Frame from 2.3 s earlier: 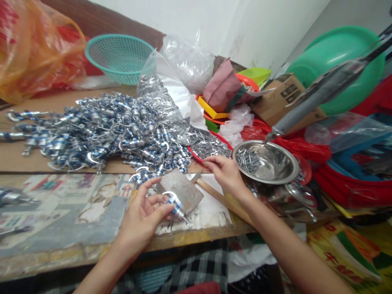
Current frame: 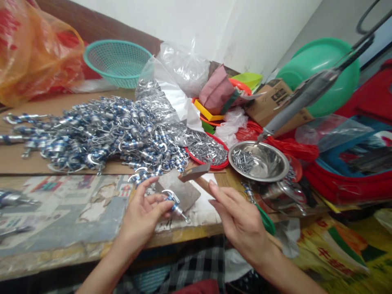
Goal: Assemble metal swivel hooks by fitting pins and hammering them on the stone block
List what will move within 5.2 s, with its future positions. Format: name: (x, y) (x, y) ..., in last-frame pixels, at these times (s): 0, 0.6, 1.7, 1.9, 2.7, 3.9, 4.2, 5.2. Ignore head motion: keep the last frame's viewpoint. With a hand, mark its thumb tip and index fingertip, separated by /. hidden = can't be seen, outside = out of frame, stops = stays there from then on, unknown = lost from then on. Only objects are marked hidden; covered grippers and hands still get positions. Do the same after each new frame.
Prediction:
wooden-handled hammer: (216, 193) (232, 204) (232, 204) (232, 204) (232, 204) (232, 204) (232, 204) (211, 192)
left hand: (176, 199)/(159, 179) (174, 200)/(173, 204) (176, 204)/(182, 197) (175, 204)/(180, 202) (176, 206)/(179, 209) (177, 205)/(164, 178) stops
right hand: (215, 209)/(198, 189) (209, 165)/(206, 160) (187, 199)/(178, 192) (187, 207)/(182, 193) (190, 213)/(179, 211) (212, 155)/(207, 156) (192, 182)/(186, 178) (208, 196)/(207, 187)

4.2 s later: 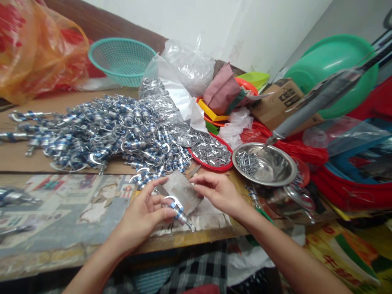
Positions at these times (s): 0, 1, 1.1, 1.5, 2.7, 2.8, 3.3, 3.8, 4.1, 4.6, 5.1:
wooden-handled hammer: (196, 171) (214, 194) (216, 193) (217, 217) (222, 200) stops
blue and silver swivel hook: (178, 212) (177, 212) (178, 212) (180, 214) (180, 206) (180, 206) (176, 201) (180, 209) (181, 206) (182, 209) (177, 206)
left hand: (179, 208)/(168, 180) (179, 208)/(168, 180) (180, 207)/(168, 181) (180, 208)/(167, 180) (174, 206)/(179, 202) (175, 205)/(180, 201) (177, 205)/(181, 193) (176, 209)/(180, 210) (179, 209)/(180, 215) (178, 208)/(180, 216) (182, 209)/(170, 184)
right hand: (195, 184)/(189, 180) (211, 198)/(210, 189) (214, 198)/(212, 191) (229, 225)/(214, 204) (211, 155)/(208, 156) (211, 155)/(209, 157) (184, 202)/(181, 209) (188, 220)/(181, 210) (193, 221)/(184, 217) (197, 219)/(185, 217) (200, 180)/(196, 179)

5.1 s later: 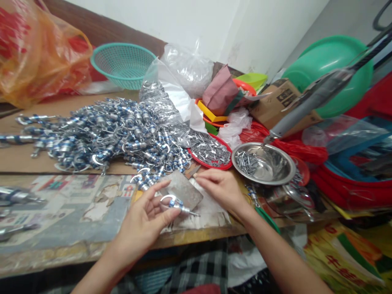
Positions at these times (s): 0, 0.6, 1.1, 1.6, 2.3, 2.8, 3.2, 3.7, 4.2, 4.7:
wooden-handled hammer: (196, 171) (196, 171) (196, 171) (196, 171) (196, 171) (196, 171) (196, 171) (204, 182) (212, 192) (216, 198)
left hand: (181, 207)/(169, 184) (177, 206)/(166, 187) (176, 206)/(165, 191) stops
right hand: (198, 179)/(195, 178) (207, 158)/(208, 153) (201, 166)/(197, 166) (186, 200)/(180, 207) (177, 200)/(167, 198) (179, 198)/(171, 197) (178, 198)/(174, 197) (173, 199)/(167, 199) (208, 194)/(207, 183) (227, 216)/(213, 195)

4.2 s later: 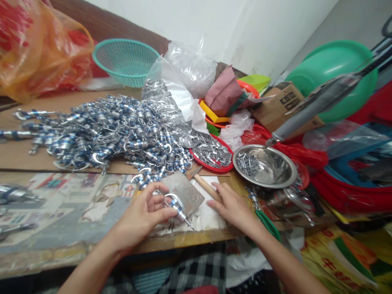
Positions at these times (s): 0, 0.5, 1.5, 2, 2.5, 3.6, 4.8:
wooden-handled hammer: (214, 194) (222, 202) (211, 186) (228, 197) stops
blue and silver swivel hook: (178, 209) (178, 208) (43, 198) outside hidden hidden hidden
blue and silver swivel hook: hidden hidden hidden (51, 159) (120, 174) (180, 193) (182, 196)
right hand: (210, 196)/(208, 185) (231, 220)/(218, 198) (214, 183)/(210, 177) (204, 157)/(204, 154) (214, 152)/(214, 148) (191, 192)/(189, 189) (193, 205)/(185, 202)

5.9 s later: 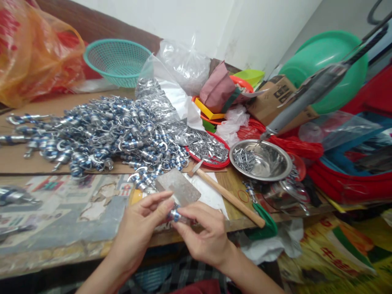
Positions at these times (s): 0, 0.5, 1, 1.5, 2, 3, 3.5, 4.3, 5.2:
wooden-handled hammer: (227, 194) (227, 194) (227, 194) (227, 194) (227, 194) (227, 194) (227, 194) (214, 207) (221, 204)
blue and silver swivel hook: (175, 214) (175, 208) (175, 208) (171, 206) (174, 207) (173, 206) (175, 208) (175, 208) (179, 203)
left hand: (176, 203)/(173, 193) (178, 202)/(168, 180) (175, 204)/(161, 189) (175, 205)/(159, 193) (175, 205)/(161, 193) (175, 205)/(161, 193) (175, 205)/(160, 194) (177, 204)/(157, 193) (176, 200)/(180, 202)
right hand: (179, 221)/(174, 216) (215, 159)/(209, 157) (196, 175)/(189, 176) (183, 206)/(165, 200) (176, 200)/(167, 195) (179, 197)/(171, 194) (192, 185)/(188, 179) (220, 221)/(203, 199) (207, 141)/(209, 138)

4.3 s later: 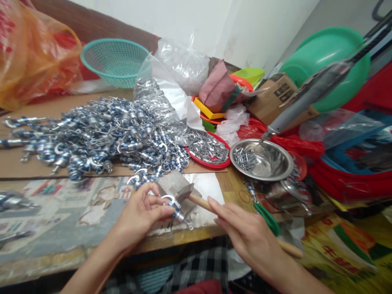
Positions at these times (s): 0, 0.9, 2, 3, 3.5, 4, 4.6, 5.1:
wooden-handled hammer: (216, 209) (223, 206) (223, 206) (223, 206) (223, 206) (223, 206) (223, 206) hidden
blue and silver swivel hook: (176, 211) (180, 205) (178, 201) (182, 209) (177, 208) stops
left hand: (178, 207)/(158, 195) (177, 202)/(181, 204) (178, 204)/(178, 188) (178, 205)/(179, 213) (178, 207)/(169, 186) (176, 204)/(167, 186) (175, 206)/(165, 190) (177, 206)/(171, 190)
right hand: (222, 223)/(205, 201) (208, 140)/(209, 137) (184, 200)/(178, 197) (194, 219)/(178, 218) (185, 196)/(182, 195) (193, 167)/(187, 161) (183, 203)/(171, 205) (189, 196)/(187, 199)

